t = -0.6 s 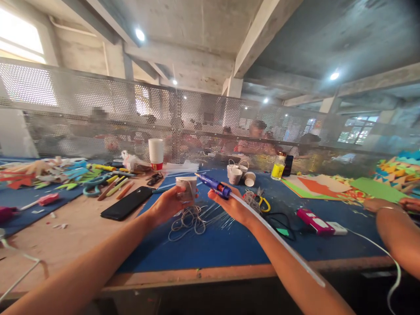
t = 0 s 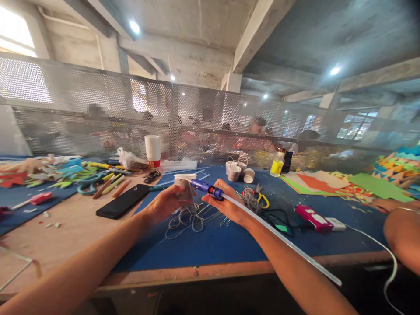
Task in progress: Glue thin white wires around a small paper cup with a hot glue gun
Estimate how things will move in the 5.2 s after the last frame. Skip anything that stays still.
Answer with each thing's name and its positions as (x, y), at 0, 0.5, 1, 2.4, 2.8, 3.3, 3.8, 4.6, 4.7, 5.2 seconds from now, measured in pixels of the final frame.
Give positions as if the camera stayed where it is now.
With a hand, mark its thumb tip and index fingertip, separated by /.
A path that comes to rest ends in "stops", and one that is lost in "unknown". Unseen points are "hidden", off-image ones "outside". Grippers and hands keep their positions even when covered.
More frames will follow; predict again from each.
blue hot glue gun: (210, 190) (210, 191) (209, 192) (209, 192) (210, 191) (210, 191) (211, 191) (216, 200) (216, 201) (211, 207)
right hand: (203, 198)/(214, 199) (203, 198)/(213, 201) (203, 200)/(213, 201) (202, 200)/(213, 201) (204, 198)/(215, 200) (203, 199)/(214, 201) (205, 198)/(216, 200) (222, 208)/(222, 200) (224, 210)/(223, 202) (190, 193)/(194, 192)

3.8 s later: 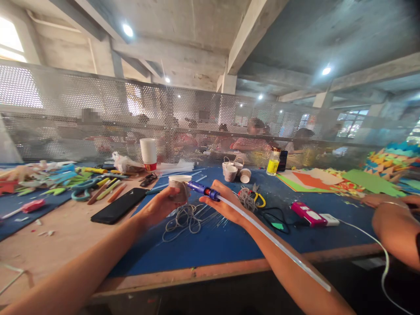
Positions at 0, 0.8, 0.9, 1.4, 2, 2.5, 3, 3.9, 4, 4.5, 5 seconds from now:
blue hot glue gun: (206, 192) (211, 202) (211, 203) (202, 212) stops
left hand: (179, 189)/(187, 185) (176, 186)/(183, 181) (177, 186)/(184, 182) (181, 189)/(189, 184) (183, 190)/(193, 185) (185, 193)/(196, 186) stops
right hand: (201, 199)/(212, 201) (219, 209)/(219, 200) (221, 210)/(220, 202) (186, 194)/(190, 193) (198, 182)/(201, 184) (201, 180)/(204, 182) (199, 183)/(201, 186) (200, 183)/(203, 185) (200, 183)/(203, 186) stops

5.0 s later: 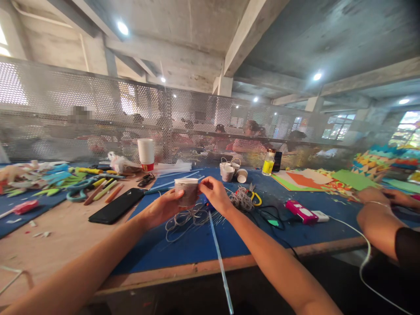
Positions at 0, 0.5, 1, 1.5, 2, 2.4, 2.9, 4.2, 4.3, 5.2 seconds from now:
blue hot glue gun: (208, 207) (208, 207) (208, 207) (208, 207) (208, 207) hidden hidden (203, 191) (201, 194) (200, 196)
left hand: (183, 192)/(195, 187) (188, 189)/(195, 187) (193, 195)/(196, 190) (192, 195)/(195, 191) (192, 196)/(196, 191) (190, 189)/(196, 189) (190, 190)/(194, 189) (188, 189)/(188, 185) (190, 190)/(187, 186) (191, 193)/(185, 188)
right hand: (199, 186)/(200, 187) (201, 184)/(202, 187) (196, 187)/(197, 190) (196, 187)/(198, 190) (196, 189)/(197, 191) (194, 193)/(194, 193) (196, 189)/(194, 189) (204, 199)/(207, 199) (201, 202)/(205, 202) (199, 205)/(205, 203)

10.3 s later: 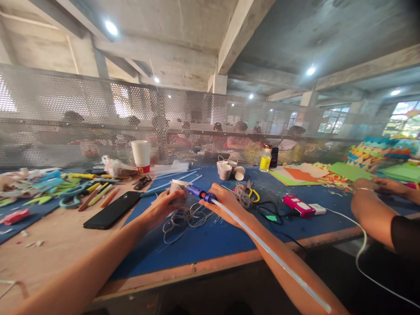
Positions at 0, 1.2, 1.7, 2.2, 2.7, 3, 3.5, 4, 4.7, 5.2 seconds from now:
blue hot glue gun: (202, 193) (206, 192) (215, 199) (228, 204) stops
left hand: (186, 192)/(188, 192) (181, 188)/(186, 189) (176, 187)/(183, 185) (181, 189)/(187, 186) (182, 190)/(188, 185) stops
right hand: (201, 202)/(208, 202) (202, 199)/(209, 200) (219, 207)/(219, 198) (194, 196)/(197, 192) (186, 191)/(188, 191) (191, 185)/(193, 187) stops

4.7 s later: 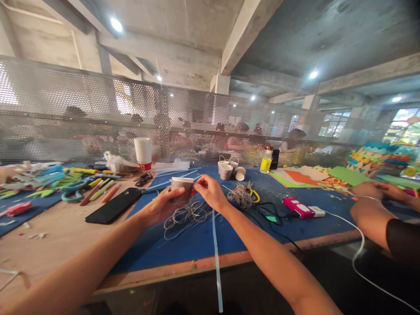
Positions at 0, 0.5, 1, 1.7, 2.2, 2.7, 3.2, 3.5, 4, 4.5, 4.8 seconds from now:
right hand: (195, 185)/(197, 187) (194, 186)/(197, 187) (194, 187)/(197, 187) (194, 188)/(197, 188) (192, 185)/(195, 186) (185, 191)/(193, 184) (185, 192)/(193, 185) (185, 194)/(191, 190) (186, 189)/(190, 189) (189, 188)/(189, 188) (183, 199)/(180, 197)

